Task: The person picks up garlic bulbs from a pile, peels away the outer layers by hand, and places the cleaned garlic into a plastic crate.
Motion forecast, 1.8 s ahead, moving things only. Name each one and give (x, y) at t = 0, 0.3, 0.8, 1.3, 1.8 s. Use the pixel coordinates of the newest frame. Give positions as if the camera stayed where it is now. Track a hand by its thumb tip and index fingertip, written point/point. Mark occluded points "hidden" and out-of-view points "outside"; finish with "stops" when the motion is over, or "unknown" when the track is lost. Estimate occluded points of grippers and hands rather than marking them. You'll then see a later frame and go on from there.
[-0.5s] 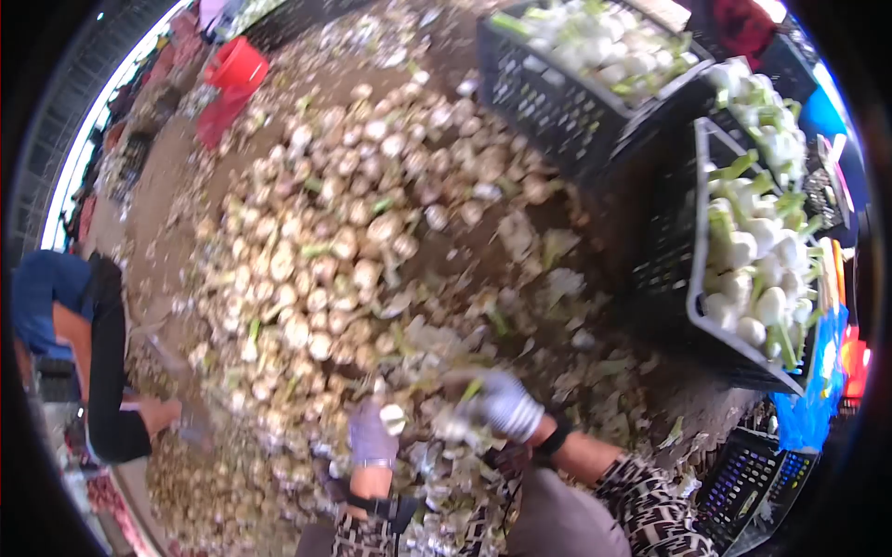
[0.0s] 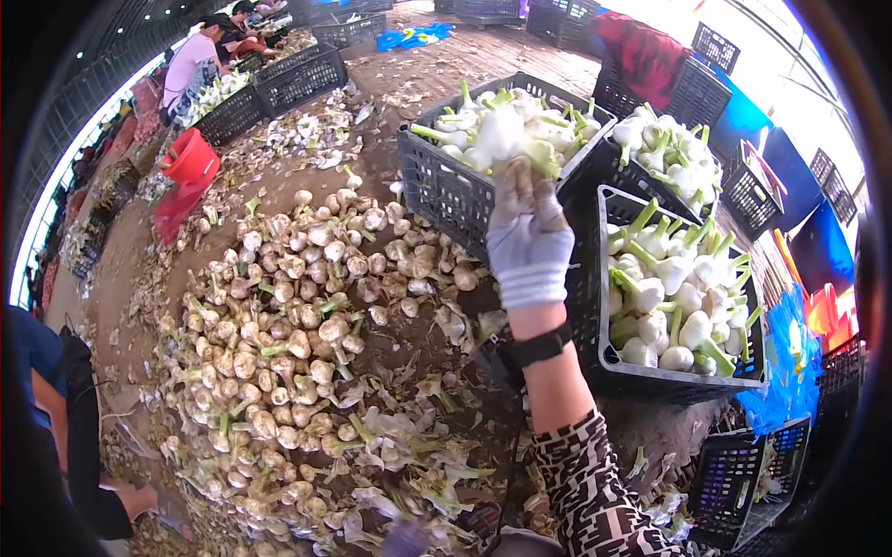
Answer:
garlic bulb with brownish skin: hidden hidden (331, 520) (363, 505) (370, 495)
left hand: (420, 518)/(411, 513) outside (343, 531)/(317, 520) (366, 506)/(356, 499) (385, 509)/(362, 488)
right hand: (537, 199)/(527, 178) (384, 404)/(375, 387) (377, 489)/(369, 483) (377, 505)/(373, 494) (373, 477)/(377, 483)

